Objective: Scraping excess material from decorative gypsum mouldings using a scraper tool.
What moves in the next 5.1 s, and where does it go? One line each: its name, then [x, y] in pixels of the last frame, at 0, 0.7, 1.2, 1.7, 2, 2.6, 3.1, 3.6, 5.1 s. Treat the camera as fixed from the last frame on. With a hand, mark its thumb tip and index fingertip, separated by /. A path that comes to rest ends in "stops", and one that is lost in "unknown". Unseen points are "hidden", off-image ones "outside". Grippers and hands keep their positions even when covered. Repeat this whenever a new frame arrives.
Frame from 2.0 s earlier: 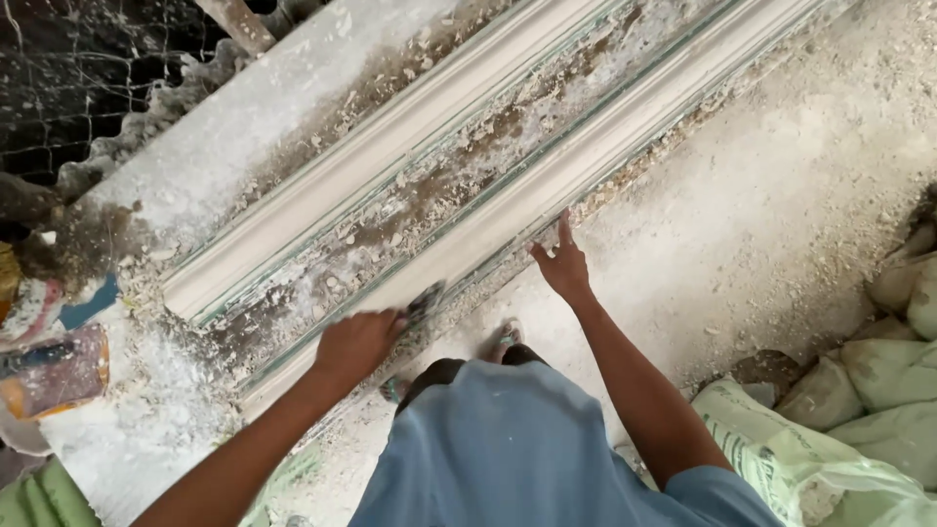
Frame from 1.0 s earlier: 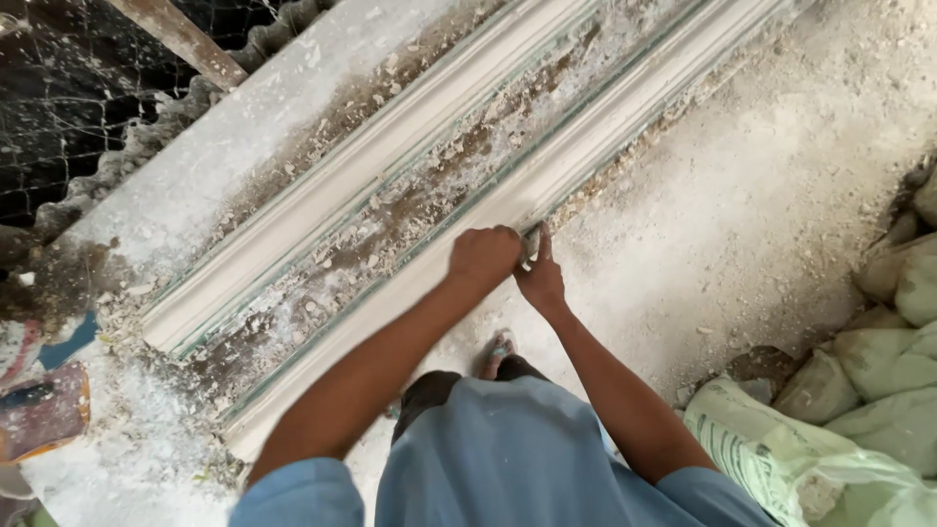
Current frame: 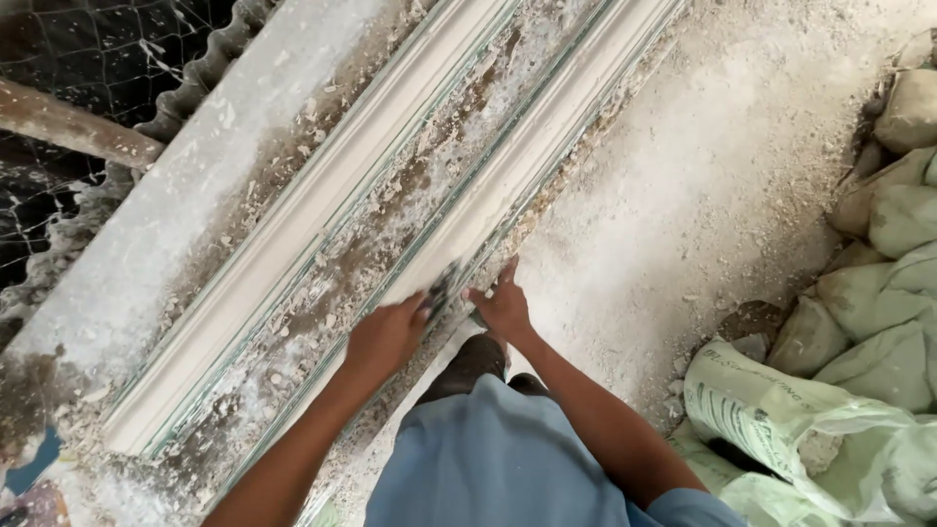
metal scraper with dark handle: [435, 297] [457, 272] [561, 161] [578, 144] [517, 205] [559, 164] [612, 92] [634, 63] [643, 44]
left hand: [425, 312]/[425, 296] [447, 300]/[445, 273] [538, 181]/[534, 178] [548, 178]/[546, 178] [510, 220]/[500, 225] [550, 187]/[546, 165] [599, 109]/[599, 102] [622, 73]/[622, 68] [627, 58]/[622, 67]
right hand: [465, 294]/[519, 259] [569, 172]/[593, 139] [567, 168]/[587, 127] [576, 157]/[599, 121] [613, 141]/[632, 112] [618, 108]/[645, 74] [616, 115]/[640, 76] [625, 105]/[636, 72] [682, 78]/[671, 81]

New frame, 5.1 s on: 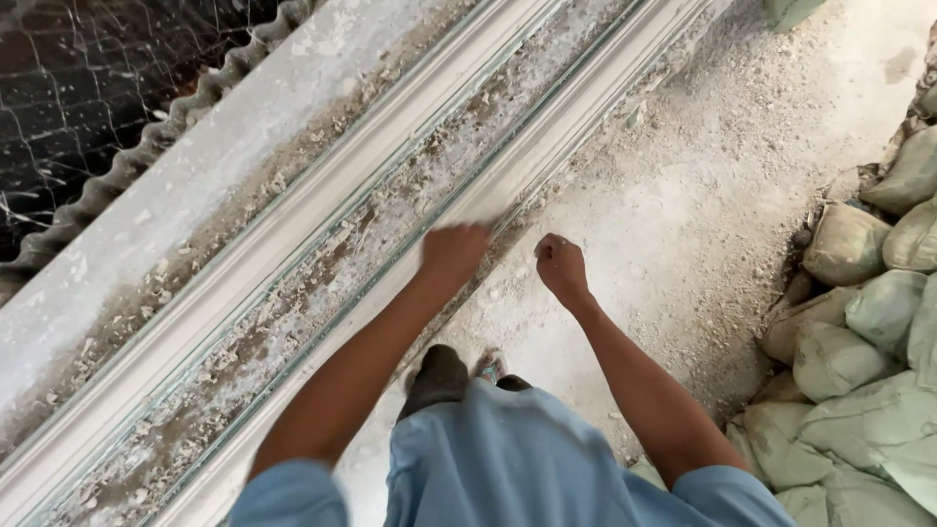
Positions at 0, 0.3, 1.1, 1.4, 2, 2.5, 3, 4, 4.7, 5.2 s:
metal scraper with dark handle: [493, 227] [429, 289] [529, 203] [493, 227] [516, 221] [534, 214] [504, 256] [507, 217] [521, 196] [530, 203]
left hand: [473, 243]/[474, 245] [425, 302]/[415, 302] [516, 219]/[508, 227] [489, 241]/[478, 247] [528, 247]/[514, 244] [559, 224]/[538, 227] [508, 263]/[494, 260] [506, 236]/[499, 224] [516, 216]/[512, 215] [540, 226]/[518, 209]
right hand: [548, 250]/[538, 250] [547, 236]/[544, 236] [540, 222]/[562, 184] [546, 215]/[554, 190] [537, 194]/[541, 195] [535, 160]/[530, 162] [596, 93]/[602, 51] [595, 107]/[615, 54] [591, 107]/[612, 54] [615, 105]/[608, 81]

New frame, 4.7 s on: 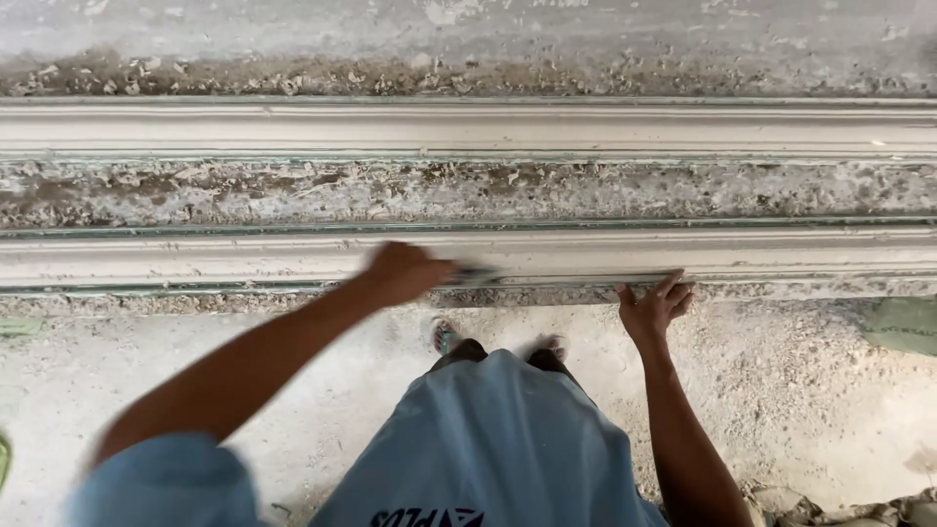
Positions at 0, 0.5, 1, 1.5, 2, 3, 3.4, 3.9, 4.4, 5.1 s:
metal scraper with dark handle: [464, 274] [436, 290] [411, 370] [432, 343] [454, 348] [477, 325] [490, 319] [513, 363] [624, 317] [617, 337]
left hand: [438, 281]/[442, 277] [420, 314]/[425, 283] [420, 387]/[419, 380] [431, 348]/[446, 349] [466, 359]/[466, 365] [496, 336]/[495, 350] [506, 321]/[511, 332] [538, 374]/[525, 368] [634, 319]/[640, 327] [600, 356]/[590, 332]
right hand: [616, 284]/[684, 271] [620, 307]/[641, 286] [503, 294]/[505, 281] [518, 290]/[505, 270] [533, 278]/[519, 258] [517, 274]/[504, 257] [524, 285]/[508, 264] [651, 252]/[641, 244] [718, 308]/[698, 276] [646, 346]/[621, 325]

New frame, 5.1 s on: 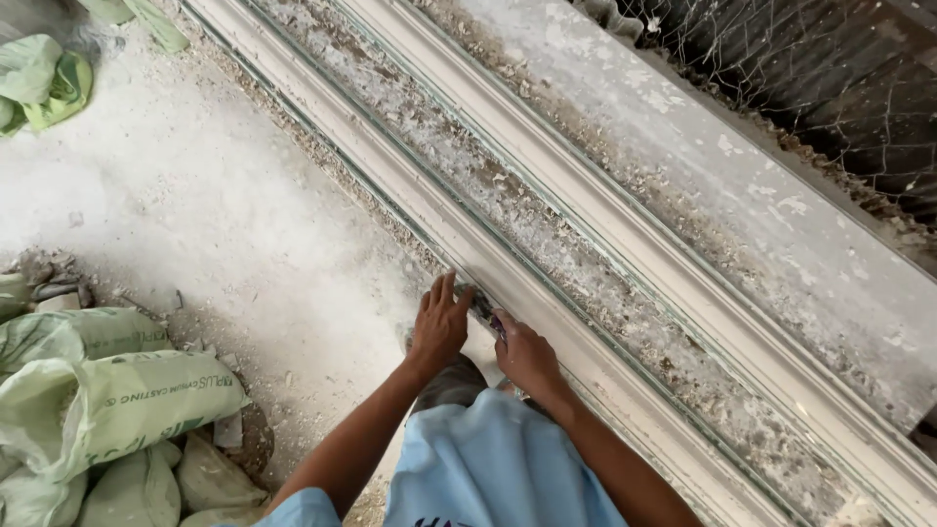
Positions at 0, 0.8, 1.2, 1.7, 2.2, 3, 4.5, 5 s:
metal scraper with dark handle: [486, 313] [493, 305] [493, 309] [476, 296] [486, 304] [459, 275] [437, 275] [385, 156]
left hand: [459, 311]/[468, 285] [470, 300]/[472, 286] [476, 304]/[474, 292] [457, 291]/[457, 279] [444, 279]/[448, 261] [438, 271]/[440, 261] [442, 304]/[460, 306] [363, 158]/[370, 150]
right hand: [499, 338]/[499, 310] [499, 326]/[501, 298] [501, 331]/[500, 303] [483, 313]/[485, 289] [492, 321]/[489, 293] [465, 289]/[466, 267] [454, 350]/[455, 300] [548, 358]/[555, 356]

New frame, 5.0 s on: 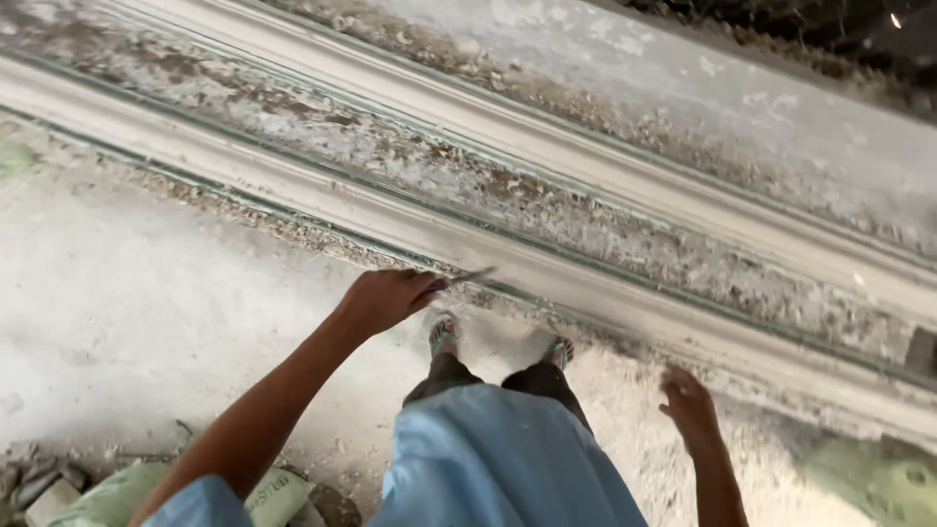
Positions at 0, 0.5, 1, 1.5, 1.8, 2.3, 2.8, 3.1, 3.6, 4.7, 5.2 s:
metal scraper with dark handle: [452, 281] [409, 261] [472, 301] [495, 305] [487, 295] [533, 313] [582, 339] [510, 308] [494, 313] [569, 352] [549, 323]
left hand: [435, 295]/[432, 281] [384, 264]/[385, 257] [445, 297]/[462, 294] [477, 297]/[456, 304] [465, 295]/[476, 295] [514, 312]/[502, 312] [553, 338]/[563, 334] [476, 304]/[502, 296] [457, 305]/[488, 301] [540, 348]/[542, 342] [520, 325]/[544, 318]
right hand: [664, 381]/[659, 370] [636, 366]/[694, 391] [626, 364]/[684, 388] [624, 363]/[685, 383] [631, 370]/[690, 390] [628, 372]/[689, 394] [625, 372]/[683, 392] [630, 376]/[688, 394] [627, 370]/[686, 390] [618, 373]/[677, 390] [621, 375]/[682, 393]

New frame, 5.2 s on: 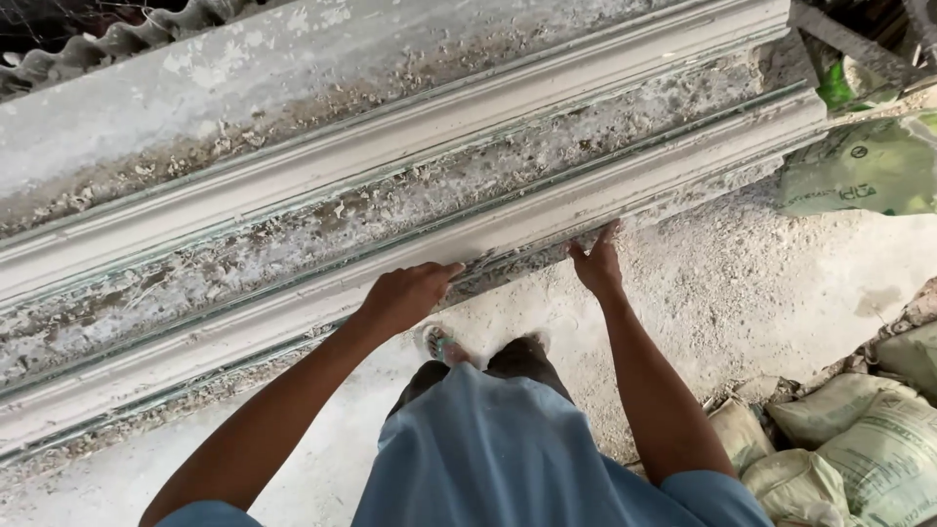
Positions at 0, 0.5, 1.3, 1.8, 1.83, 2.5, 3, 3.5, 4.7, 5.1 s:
metal scraper with dark handle: [467, 268] [461, 269] [511, 249] [488, 259] [484, 262] [465, 268] [481, 261] [496, 260] [602, 230] [641, 218]
left hand: [446, 290]/[461, 268] [443, 291]/[450, 274] [500, 257]/[501, 251] [474, 276]/[478, 265] [467, 281]/[473, 267] [444, 287]/[460, 269] [455, 284]/[472, 266] [481, 272]/[490, 258] [574, 247]/[579, 234] [616, 237]/[609, 242]
right hand: [568, 246]/[623, 217] [569, 242]/[621, 215] [640, 264]/[639, 263] [622, 229]/[632, 209] [616, 229]/[636, 204] [595, 233]/[647, 206] [598, 228]/[650, 200] [600, 230]/[652, 203] [606, 237]/[667, 219] [602, 248]/[611, 252]

